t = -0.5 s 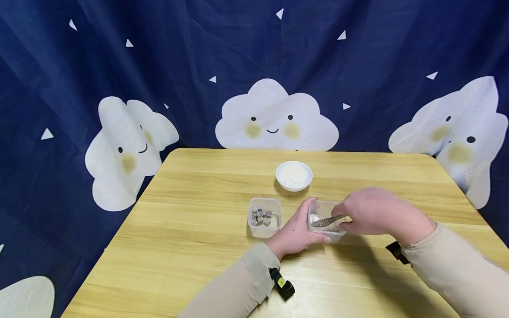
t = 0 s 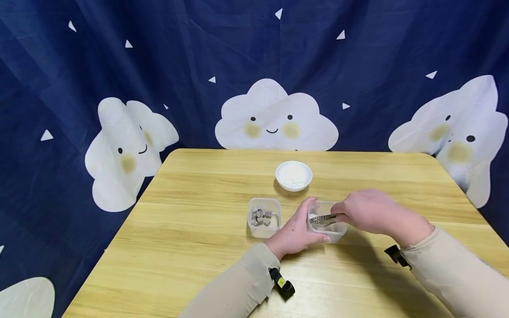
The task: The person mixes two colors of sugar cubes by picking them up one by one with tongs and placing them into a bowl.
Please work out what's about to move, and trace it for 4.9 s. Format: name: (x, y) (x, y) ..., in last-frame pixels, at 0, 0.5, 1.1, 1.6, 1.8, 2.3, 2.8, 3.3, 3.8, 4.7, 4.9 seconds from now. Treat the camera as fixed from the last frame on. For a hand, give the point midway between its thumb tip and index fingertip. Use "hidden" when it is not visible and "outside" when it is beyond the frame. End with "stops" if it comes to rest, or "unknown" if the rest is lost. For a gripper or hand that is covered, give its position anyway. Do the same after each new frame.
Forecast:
metal tongs: (328, 218) (329, 207) (321, 177) (316, 174) (319, 175) (336, 202) (331, 219) (328, 220) (328, 213) (326, 180) (320, 177)
white sugar cube: (313, 219) (313, 208) (306, 174) (300, 183) (300, 183) (300, 183) (300, 183) (300, 183) (300, 183) hidden hidden
white sugar cube: (315, 220) (315, 220) (315, 220) (315, 220) (315, 220) (315, 220) (315, 220) (315, 220) (313, 215) (310, 178) (306, 175)
right hand: (340, 223) (342, 208) (332, 182) (323, 177) (326, 179) (344, 203) (340, 224) (336, 225) (340, 218) (336, 186) (330, 182)

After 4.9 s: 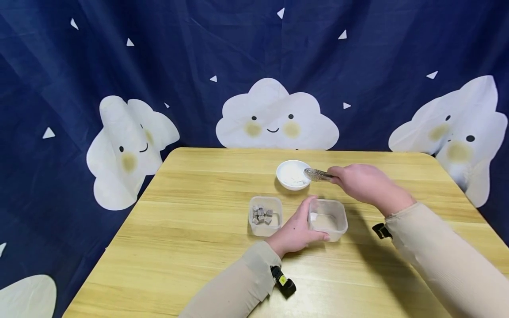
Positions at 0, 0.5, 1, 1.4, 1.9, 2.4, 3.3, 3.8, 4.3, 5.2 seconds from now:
metal tongs: (321, 176) (318, 174) (321, 177) (317, 179) (296, 190) (279, 199) (271, 211) (268, 210) (276, 199) (308, 177)
brown sugar cube: hidden hidden hidden hidden hidden hidden hidden (257, 208) (262, 197) (295, 174)
left hand: (323, 216) (322, 212) (329, 210) (293, 203) (263, 204) (264, 211) stops
right hand: (332, 181) (327, 180) (329, 177) (325, 182) (304, 195) (285, 202) (279, 213) (275, 214) (284, 202) (314, 183)

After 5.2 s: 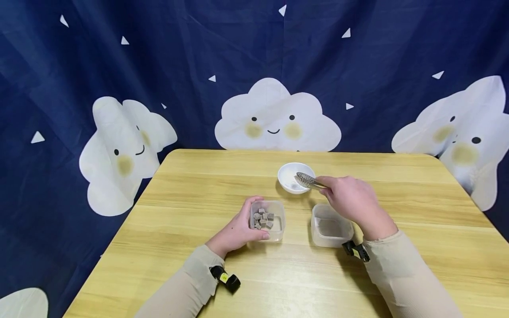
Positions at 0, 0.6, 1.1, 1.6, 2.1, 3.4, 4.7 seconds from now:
metal tongs: (311, 181) (309, 180) (287, 193) (275, 212) (273, 211) (274, 209) (270, 221)
right hand: (318, 187) (314, 185) (294, 197) (281, 215) (279, 216) (282, 216) (278, 225)

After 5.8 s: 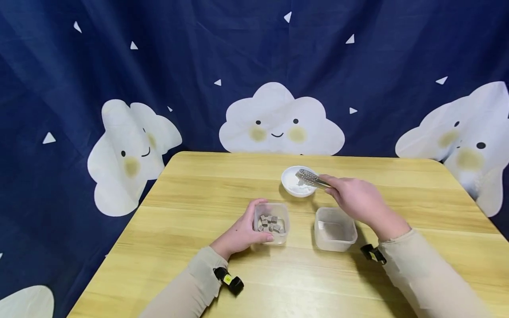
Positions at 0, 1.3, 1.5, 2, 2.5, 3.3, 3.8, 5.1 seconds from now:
metal tongs: (313, 179) (309, 189) (301, 194) (283, 214) (274, 215) (273, 219) (273, 220) (313, 179)
brown sugar cube: (301, 177) hidden hidden (302, 191) stops
brown sugar cube: hidden hidden hidden hidden hidden hidden (263, 222) (301, 179)
right hand: (323, 185) (319, 193) (312, 198) (294, 218) (284, 219) (283, 223) (284, 223) (327, 185)

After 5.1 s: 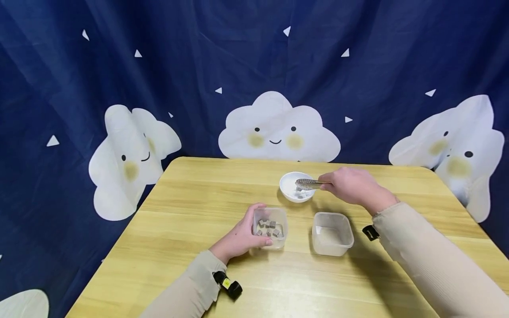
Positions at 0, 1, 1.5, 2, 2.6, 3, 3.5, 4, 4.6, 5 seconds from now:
metal tongs: (311, 184) (306, 188) (283, 211) (274, 216) stops
right hand: (324, 190) (317, 193) (295, 215) (283, 222) (282, 224) (280, 224) (281, 226) stops

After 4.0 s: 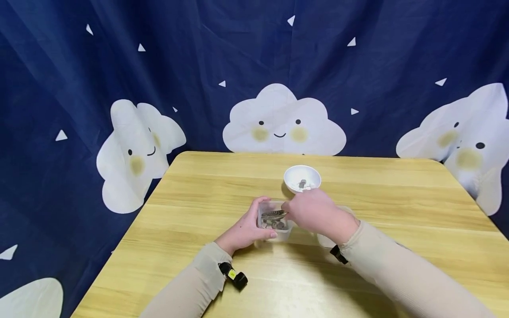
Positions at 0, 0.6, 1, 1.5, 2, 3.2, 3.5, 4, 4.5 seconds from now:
metal tongs: (276, 215) (277, 213) (278, 214) (299, 186) (317, 180) (296, 200) (284, 215) (277, 216) (281, 214)
brown sugar cube: hidden hidden (267, 217) (285, 186) (306, 178) stops
right hand: (287, 219) (288, 218) (289, 217) (310, 193) (330, 188) (306, 203) (292, 216) (285, 221) (290, 218)

